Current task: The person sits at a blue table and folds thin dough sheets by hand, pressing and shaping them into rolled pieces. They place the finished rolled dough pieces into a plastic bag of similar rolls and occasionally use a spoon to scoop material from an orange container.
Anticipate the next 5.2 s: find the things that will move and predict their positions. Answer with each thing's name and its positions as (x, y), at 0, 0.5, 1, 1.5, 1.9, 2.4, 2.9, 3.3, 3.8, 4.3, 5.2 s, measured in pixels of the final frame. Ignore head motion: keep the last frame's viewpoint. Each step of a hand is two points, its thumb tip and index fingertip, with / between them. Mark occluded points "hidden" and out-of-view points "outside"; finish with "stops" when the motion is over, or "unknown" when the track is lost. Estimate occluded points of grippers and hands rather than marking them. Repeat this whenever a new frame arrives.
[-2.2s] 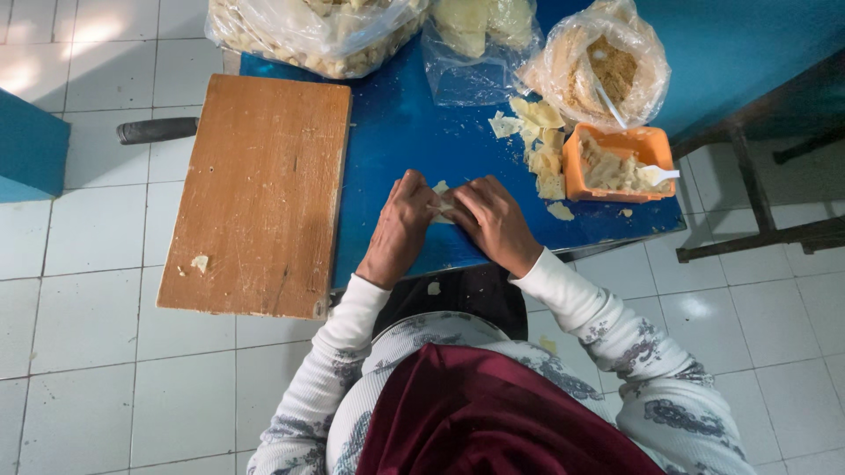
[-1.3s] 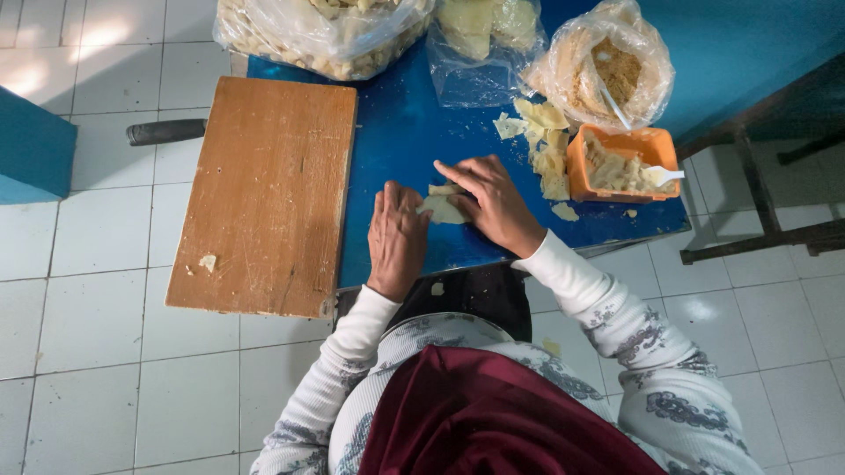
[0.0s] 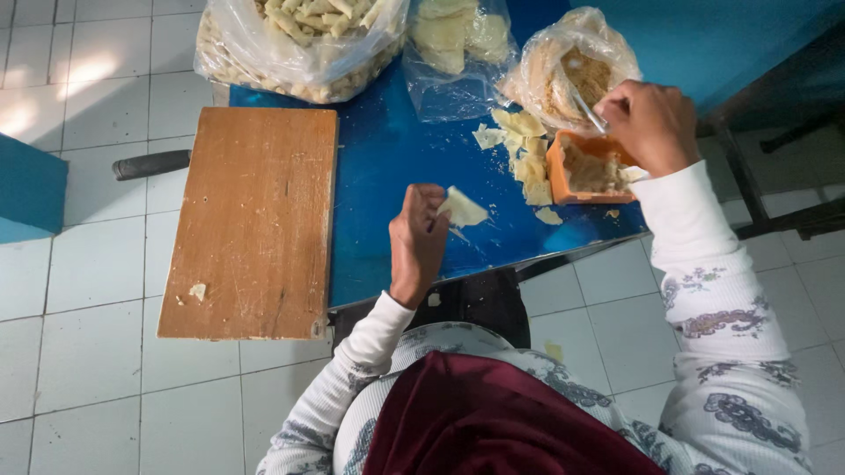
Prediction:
thin dough wrapper: (461, 208) (432, 224) (430, 225) (428, 227) (426, 232) (426, 230) (427, 230) (428, 232) (428, 230) (430, 230) (425, 224)
white plastic spoon: (588, 110) (602, 94) (597, 110) (587, 117) (454, 220) (454, 225) (451, 221) (451, 211) (611, 82) (588, 107) (588, 107)
left hand: (446, 212)/(437, 192) (410, 230)/(403, 201) (404, 234)/(398, 204) (401, 236)/(393, 206) (400, 240)/(390, 209) (405, 231)/(395, 206) (403, 233)/(394, 207) (405, 232)/(396, 206) (418, 240)/(405, 213) (420, 244)/(412, 222) (420, 245)/(420, 239)
right hand: (601, 103)/(607, 102) (626, 114)/(627, 112) (619, 115)/(617, 109) (615, 129)/(609, 121) (487, 219)/(482, 213) (484, 221)/(481, 217) (478, 216)/(475, 213) (492, 207)/(487, 203) (643, 95)/(641, 91) (468, 250)/(459, 243) (440, 237)/(437, 231)

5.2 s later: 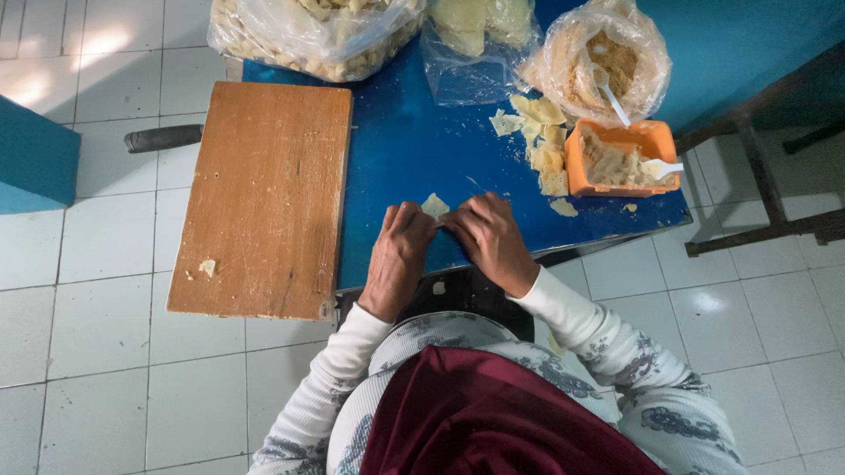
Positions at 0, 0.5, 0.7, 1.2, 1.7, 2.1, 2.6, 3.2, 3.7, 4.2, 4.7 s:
thin dough wrapper: (436, 211) (435, 208) (434, 210) (434, 207) (431, 208) (433, 202) (431, 194) (440, 199) (444, 200) hidden hidden
left hand: (430, 232)/(430, 226) (426, 217)/(432, 214) (430, 225)/(430, 219) (431, 212)/(426, 212) (426, 216)/(428, 204) (430, 207)/(429, 196) (414, 196)/(420, 180) (433, 202)/(432, 183) (427, 204)/(424, 197) (490, 230)/(457, 179) (454, 213)/(459, 174)
right hand: (450, 225)/(447, 218) (446, 221)/(442, 211) (442, 224)/(441, 212) (443, 214)/(442, 208) (441, 213)/(443, 203) (451, 208)/(447, 198) (453, 204)/(441, 186) (455, 192)/(448, 187) (455, 208)/(456, 193) (492, 6)/outside (475, 85)/(456, 41)

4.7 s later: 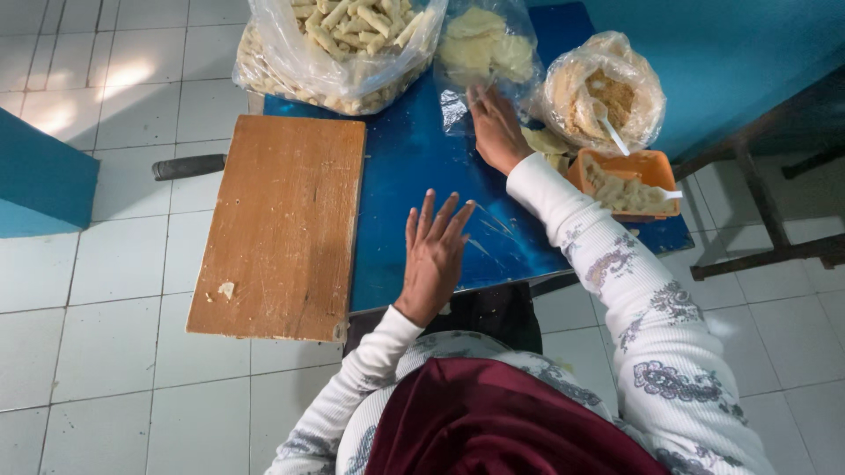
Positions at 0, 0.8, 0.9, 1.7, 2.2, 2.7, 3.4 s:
stack of dough sheets: hidden hidden (486, 56) (421, 199) (415, 216) (415, 212) (418, 231)
left hand: (461, 237)/(466, 199) (447, 246)/(440, 212) (447, 245)/(441, 212) (410, 219)/(426, 200) (392, 222)/(407, 213) (373, 219)/(409, 190) (411, 234)/(408, 222)
right hand: (480, 116)/(462, 76) (469, 41)/(463, 39) (479, 34)/(472, 38) (451, 210)/(448, 201) (466, 83)/(470, 73) (424, 228)/(426, 210) (471, 167)/(465, 170)

